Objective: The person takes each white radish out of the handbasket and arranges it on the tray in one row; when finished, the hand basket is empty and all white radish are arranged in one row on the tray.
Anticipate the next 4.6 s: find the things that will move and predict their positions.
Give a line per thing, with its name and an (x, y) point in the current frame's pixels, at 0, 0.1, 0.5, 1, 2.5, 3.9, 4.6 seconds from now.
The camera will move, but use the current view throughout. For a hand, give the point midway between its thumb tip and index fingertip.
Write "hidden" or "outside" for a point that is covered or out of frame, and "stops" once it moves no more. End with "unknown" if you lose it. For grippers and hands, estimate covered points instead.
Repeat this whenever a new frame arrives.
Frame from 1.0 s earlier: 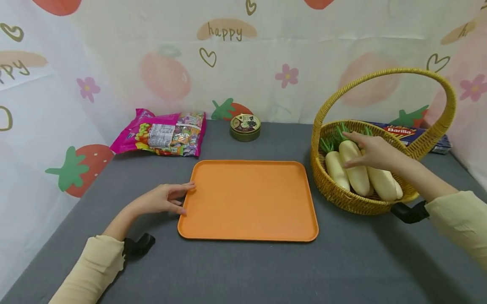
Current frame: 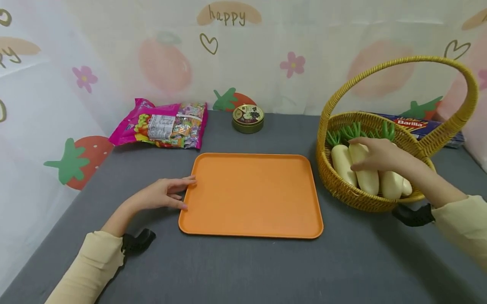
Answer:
white radish with green leaves: (364, 167) (365, 167) (366, 167) (371, 157) (298, 189) (230, 179) (211, 188)
right hand: (339, 154) (341, 153) (341, 153) (349, 139) (285, 169) (224, 160) (206, 167)

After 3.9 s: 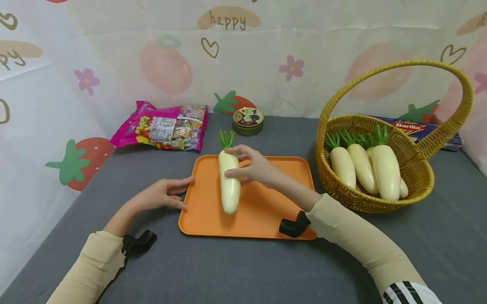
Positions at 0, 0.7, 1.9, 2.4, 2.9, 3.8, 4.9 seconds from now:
white radish with green leaves: (230, 180) (211, 189) (198, 199) stops
right hand: (224, 161) (206, 169) (200, 178) (211, 177) (250, 165) (349, 144) (363, 157)

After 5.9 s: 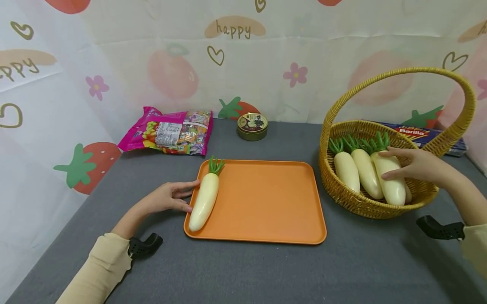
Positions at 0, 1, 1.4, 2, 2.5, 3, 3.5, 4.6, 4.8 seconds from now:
white radish with green leaves: (390, 177) (394, 172) (392, 172) (390, 173) (383, 188) (367, 201) (330, 197) (263, 198) (253, 201)
right hand: (367, 163) (376, 154) (375, 153) (374, 154) (366, 165) (348, 178) (314, 177) (252, 180) (243, 182)

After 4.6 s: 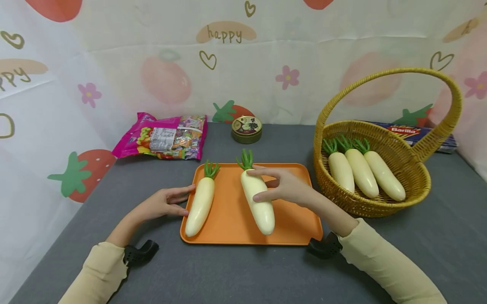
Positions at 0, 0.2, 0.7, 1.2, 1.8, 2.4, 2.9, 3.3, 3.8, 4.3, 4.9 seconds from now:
white radish with green leaves: (258, 200) (248, 203) (234, 210) (227, 211) stops
right hand: (247, 183) (238, 185) (223, 193) (221, 194) (222, 195) (224, 196) (274, 174) (323, 152) (329, 139) (322, 149) (319, 162)

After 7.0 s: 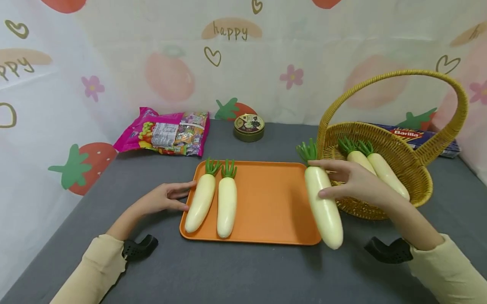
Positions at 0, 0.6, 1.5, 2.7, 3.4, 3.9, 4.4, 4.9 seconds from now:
white radish with green leaves: (324, 206) (267, 205) (247, 206) stops
right hand: (306, 176) (255, 182) (241, 184) (335, 141) (344, 128) (335, 142) (338, 149) (335, 156)

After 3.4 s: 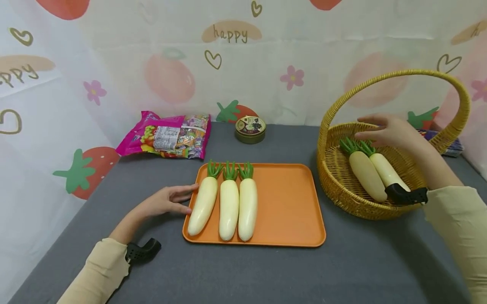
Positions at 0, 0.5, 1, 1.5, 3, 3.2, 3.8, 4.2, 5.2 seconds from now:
white radish with green leaves: (368, 176) (368, 176) (368, 176) (365, 175) (363, 161) (367, 164) (373, 179) (371, 196) (291, 209)
right hand: (345, 128) (336, 143) (340, 149) (337, 157) (342, 140) (345, 143) (352, 153) (348, 166) (275, 186)

